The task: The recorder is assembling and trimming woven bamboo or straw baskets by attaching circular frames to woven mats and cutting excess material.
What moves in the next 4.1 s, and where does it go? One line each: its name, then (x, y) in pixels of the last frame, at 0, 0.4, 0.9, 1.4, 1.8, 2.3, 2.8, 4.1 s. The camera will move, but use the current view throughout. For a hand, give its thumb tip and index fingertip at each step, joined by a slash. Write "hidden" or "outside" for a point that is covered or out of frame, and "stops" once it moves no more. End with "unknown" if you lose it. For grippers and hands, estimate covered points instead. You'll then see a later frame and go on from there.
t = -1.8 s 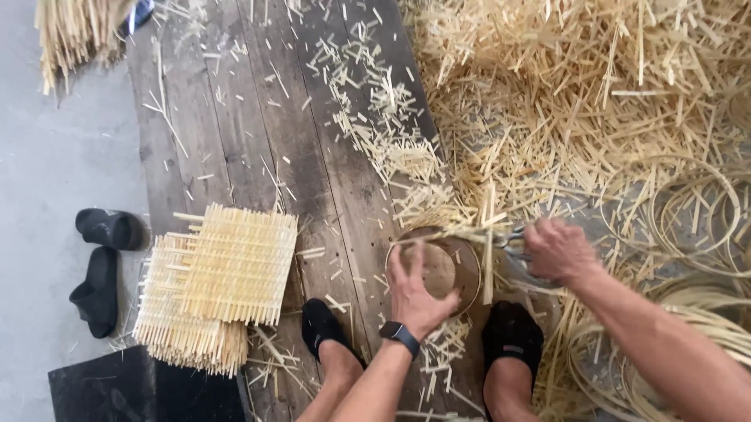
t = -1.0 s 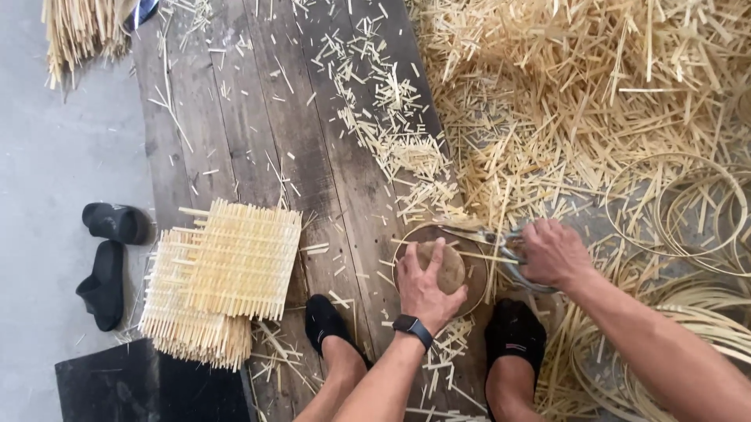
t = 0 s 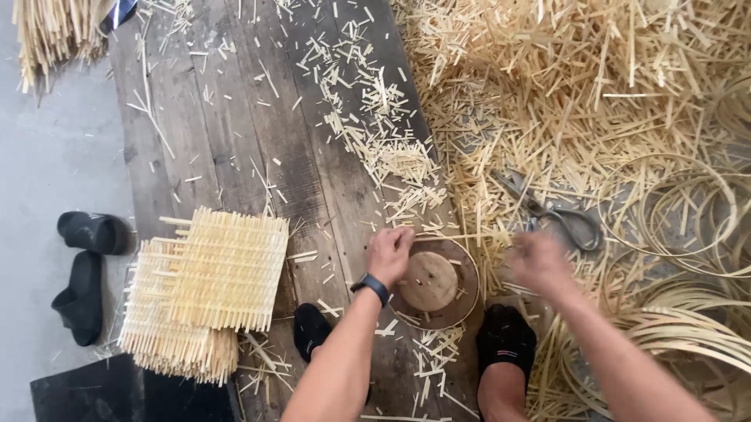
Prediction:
round wooden mold: (432, 281) (436, 289) (431, 287) (428, 277) (427, 277) (440, 271) (505, 276) (419, 271)
round woven bamboo basket: (433, 284) (438, 289) (431, 289) (430, 286) (424, 286) (414, 268) (417, 331) (132, 14)
left hand: (411, 231)/(406, 226) (433, 236)/(423, 234) (386, 278)/(382, 279) (389, 289)/(396, 288) (411, 304)/(416, 304) (402, 287)/(403, 262) (381, 309)/(380, 318) (273, 279)/(262, 260)
right hand: (510, 258)/(510, 243) (470, 268)/(472, 270) (472, 281)/(478, 280) (477, 281)/(474, 280) (467, 290)/(470, 293) (426, 290)/(459, 249) (526, 279)/(508, 258) (465, 288)/(463, 289)

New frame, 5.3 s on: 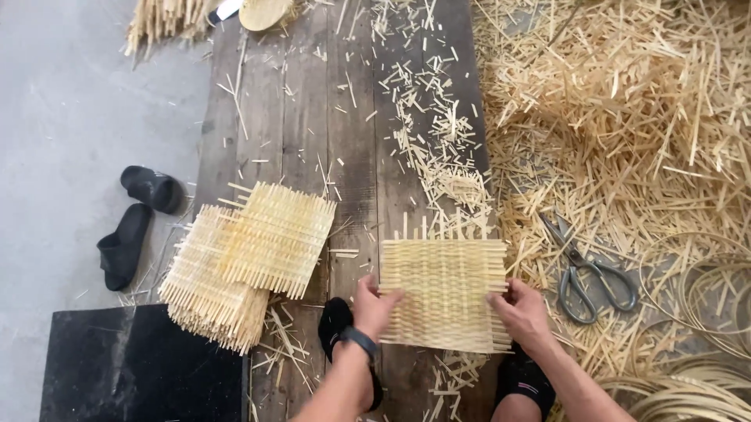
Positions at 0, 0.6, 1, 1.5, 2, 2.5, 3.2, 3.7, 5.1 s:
thin bamboo hoop: hidden hidden (671, 255) (499, 344) (471, 317) (474, 308) (469, 301) (455, 288) (452, 287)
left hand: (402, 291)/(382, 277) (401, 294)/(396, 284) (398, 255)/(377, 242) (449, 277)/(460, 282) (450, 255)/(458, 308) (405, 257)/(418, 276) (399, 254)/(417, 246) (408, 278)/(403, 269) (408, 282)/(403, 278)
right hand: (489, 298)/(491, 290) (621, 293)/(643, 286) (641, 297)/(626, 296) (492, 284)/(495, 269) (485, 318)/(471, 294) (553, 276)/(522, 287) (536, 291)/(531, 282) (503, 285)/(507, 277) (501, 283)/(507, 278)

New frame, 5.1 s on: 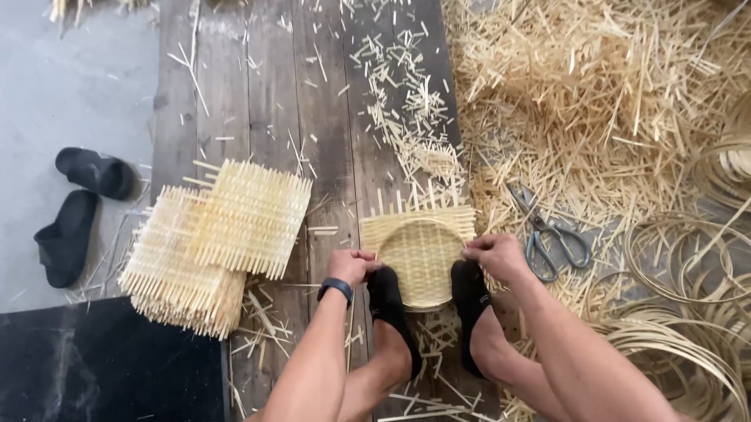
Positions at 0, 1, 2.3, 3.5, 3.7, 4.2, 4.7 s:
large metal scissors: (543, 230) (543, 230) (543, 230) (559, 239) (570, 235) (533, 258) (516, 255)
woven bamboo mat: (420, 258) (427, 258) (434, 269) hidden hidden hidden hidden
thin bamboo hoop: (421, 263) (427, 261) (433, 270) (447, 254) (441, 257) (442, 255) (446, 264)
left hand: (378, 263)/(373, 260) (411, 220)/(413, 217) (392, 237)/(380, 234) (466, 268)/(451, 225) (447, 292)/(468, 244) (457, 272)/(425, 226) (463, 282)/(451, 234)
right hand: (467, 253)/(471, 247) (425, 225)/(424, 211) (440, 198)/(437, 199) (536, 259)/(546, 266) (532, 257)/(530, 262) (513, 282)/(527, 285) (528, 265)/(538, 257)

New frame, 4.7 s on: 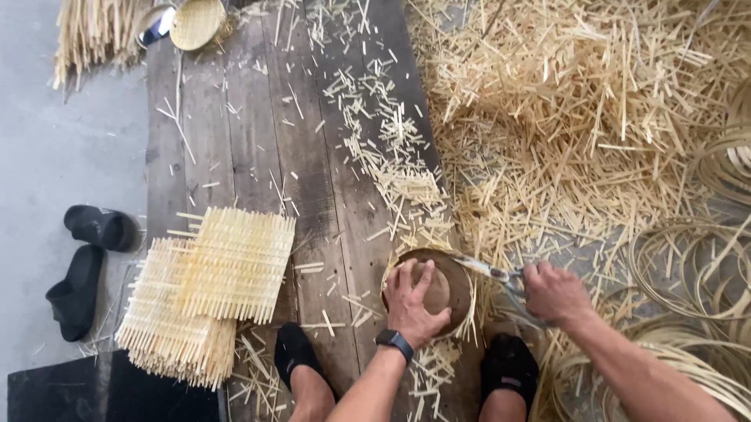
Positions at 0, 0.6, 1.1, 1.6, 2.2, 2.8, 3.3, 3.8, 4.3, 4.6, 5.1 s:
large metal scissors: (507, 277) (493, 267) (487, 265) (491, 267) (495, 266) (485, 266) (485, 263) (488, 259) (489, 262) (530, 243) (533, 248)
left hand: (447, 312)/(431, 262) (447, 300)/(411, 258) (455, 306)/(422, 256) (451, 311)/(422, 258) (456, 310)/(422, 260) (433, 326)/(446, 275) (451, 315)/(431, 259) (430, 321)/(443, 267) (415, 329)/(451, 284) (423, 272)/(403, 243) (431, 257)/(427, 253)
right hand: (522, 286)/(534, 275) (496, 282)/(513, 255) (494, 279)/(515, 258) (496, 282)/(517, 263) (503, 279)/(519, 266) (494, 279)/(510, 255) (490, 274)/(514, 254) (507, 271)/(519, 261) (504, 277)/(519, 262) (531, 274)/(550, 266) (466, 280)/(467, 280)

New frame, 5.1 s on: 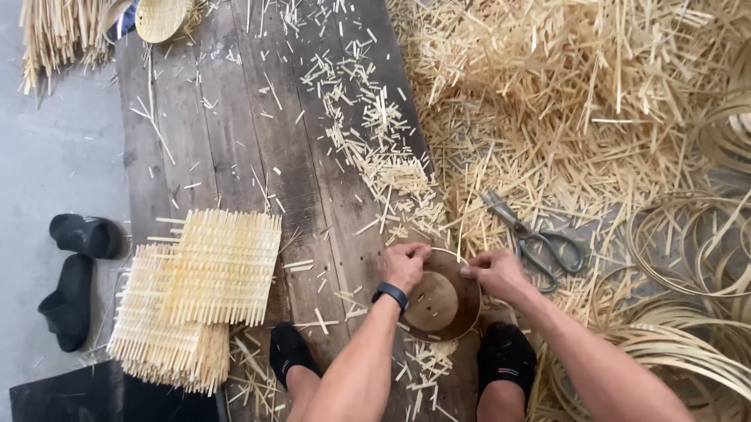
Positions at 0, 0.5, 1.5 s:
thin bamboo hoop: (437, 294) (435, 288) (426, 284)
left hand: (428, 248)/(424, 244) (395, 287)/(394, 287) (391, 303)/(398, 299)
right hand: (465, 270)/(467, 269) (479, 287)/(479, 280) (467, 298)/(471, 307)

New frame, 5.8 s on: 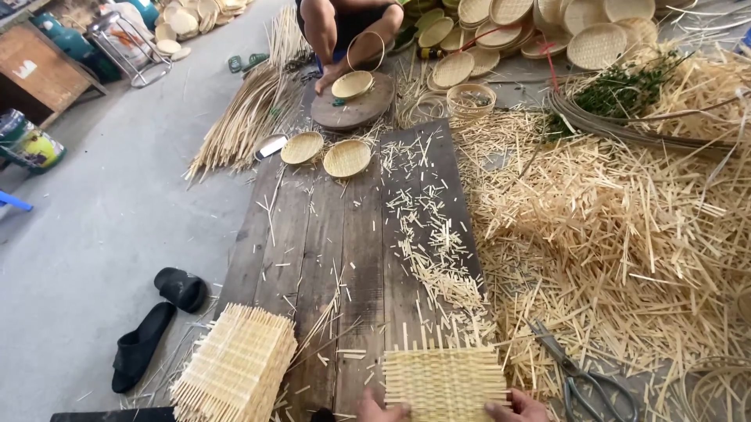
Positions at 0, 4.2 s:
woven bamboo mat: (445, 384) (475, 380)

